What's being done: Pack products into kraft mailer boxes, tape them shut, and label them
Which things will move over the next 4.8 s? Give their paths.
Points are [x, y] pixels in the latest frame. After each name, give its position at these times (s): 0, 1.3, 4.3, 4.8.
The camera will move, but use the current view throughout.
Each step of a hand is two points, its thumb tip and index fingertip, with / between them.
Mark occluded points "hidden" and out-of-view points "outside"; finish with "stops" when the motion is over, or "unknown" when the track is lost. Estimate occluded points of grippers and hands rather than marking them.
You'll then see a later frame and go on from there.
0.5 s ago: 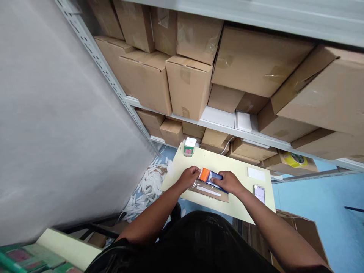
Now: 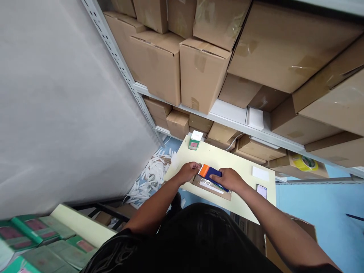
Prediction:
kraft mailer box: [212, 186] [212, 186] [213, 176] [219, 170]
orange and blue tape dispenser: [211, 174] [220, 178] [245, 192] [245, 192]
left hand: [201, 170]/[200, 170] [207, 188]/[209, 169] [200, 161]/[200, 166] [201, 163]/[202, 167]
right hand: [209, 176]/[218, 178] [218, 180]/[225, 179] [235, 175]/[228, 176] [240, 181]/[234, 179]

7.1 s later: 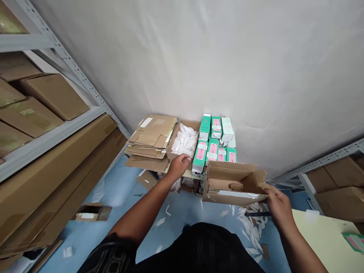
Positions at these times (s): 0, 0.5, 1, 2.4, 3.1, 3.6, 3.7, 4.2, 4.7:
kraft mailer box: [234, 184] [221, 173] [219, 167] [242, 192] [317, 224] [350, 244] [356, 249] outside outside
green and white product carton: [355, 242] [355, 242] [355, 242] [355, 242] [355, 242] [355, 242] [355, 242] [355, 242] outside
bunch of white paper filler strips: hidden hidden [183, 149] [232, 190] [302, 215] [335, 229] [343, 234] outside outside
left hand: [190, 158]/[191, 158] [187, 159]/[189, 150] [188, 154]/[188, 151] [233, 183]/[245, 174] [299, 202]/[302, 193] [332, 215]/[336, 214] [336, 218]/[344, 219] outside outside
right hand: [263, 188]/[258, 184] [245, 161]/[240, 161] [242, 157]/[238, 158] [277, 203]/[268, 202] outside/[354, 255] outside outside outside outside

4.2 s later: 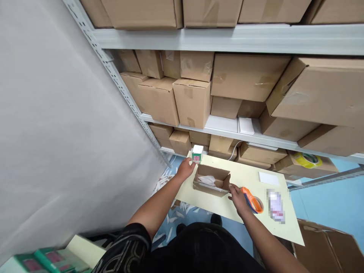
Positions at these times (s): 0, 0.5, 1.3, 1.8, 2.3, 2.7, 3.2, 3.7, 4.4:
kraft mailer box: [212, 180] [211, 181] [211, 181] [211, 181] [210, 181] [210, 180] [200, 183] [151, 226] outside
green and white product carton: [197, 154] [197, 152] [213, 176] [212, 181] [209, 179] [210, 179] [200, 184] [148, 227] outside
left hand: [195, 163]/[194, 161] [200, 149]/[194, 145] [200, 172]/[198, 172] [197, 178]/[198, 175] [195, 177]/[193, 176] [197, 182]/[196, 179] [187, 196]/[187, 195] unknown
right hand: [229, 185]/[228, 184] [240, 194]/[238, 195] [227, 177]/[229, 183] [227, 184]/[227, 187] [230, 185]/[228, 190] [225, 185]/[224, 183] [217, 181]/[216, 181] [170, 216]/[172, 211] outside

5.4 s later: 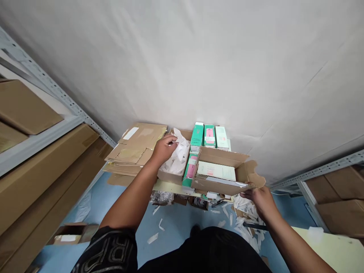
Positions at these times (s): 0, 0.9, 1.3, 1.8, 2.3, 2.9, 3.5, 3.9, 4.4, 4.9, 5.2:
kraft mailer box: [224, 172] [240, 178] [289, 211] outside outside outside outside outside stops
green and white product carton: [217, 171] [236, 176] [292, 208] outside outside outside hidden hidden hidden hidden hidden
bunch of white paper filler strips: [177, 140] [236, 181] [290, 216] outside outside outside hidden hidden hidden hidden hidden
left hand: [177, 144]/[180, 142] [231, 161]/[234, 152] [278, 200]/[277, 184] [352, 260]/[355, 255] outside outside outside outside outside outside outside
right hand: [245, 185]/[243, 183] [270, 197]/[265, 196] [331, 252]/[317, 251] outside outside outside outside outside outside outside outside

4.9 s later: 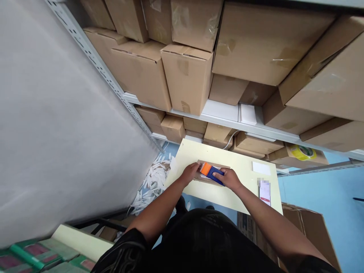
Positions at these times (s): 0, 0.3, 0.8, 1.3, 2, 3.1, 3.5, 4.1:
orange and blue tape dispenser: [212, 173] [211, 172] [214, 170] [213, 172] [212, 169] [242, 186] [242, 181] [245, 180]
left hand: [200, 165]/[203, 167] [201, 168]/[202, 168] [190, 166]/[192, 166] [190, 164]/[191, 166] [205, 180]/[203, 164] [206, 179]/[205, 163] [204, 177]/[201, 160] [201, 170]/[199, 167]
right hand: [213, 173]/[219, 178] [212, 171]/[218, 177] [212, 169]/[220, 173] [212, 170]/[219, 175] [211, 168]/[216, 170] [236, 178]/[242, 185] [244, 184]/[244, 187] [225, 178]/[227, 172]

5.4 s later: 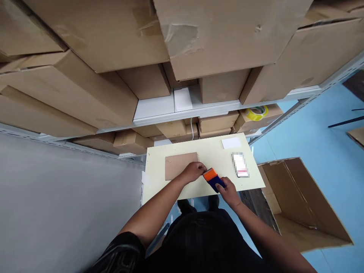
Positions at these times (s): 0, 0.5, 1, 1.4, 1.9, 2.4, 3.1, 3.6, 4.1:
kraft mailer box: [181, 166] [181, 166] [181, 166] [181, 166] [181, 168] [186, 166] [190, 160] [188, 163] [183, 158]
orange and blue tape dispenser: [214, 180] [220, 187] [212, 193] [207, 194] [203, 198] [205, 174] [205, 192] [211, 175] [206, 156]
left hand: [205, 169]/[207, 171] [208, 163]/[208, 164] [204, 165]/[204, 162] [199, 158]/[202, 157] [163, 183]/[174, 165] [185, 189]/[184, 168] [197, 176]/[189, 161] [195, 190]/[194, 174] [187, 169]/[186, 156]
right hand: [217, 183]/[219, 185] [221, 185]/[221, 194] [213, 185]/[209, 192] [209, 186]/[205, 191] [206, 189]/[200, 193] [208, 167]/[202, 172] [210, 184]/[202, 186] [214, 168]/[208, 172] [206, 150]/[204, 155]

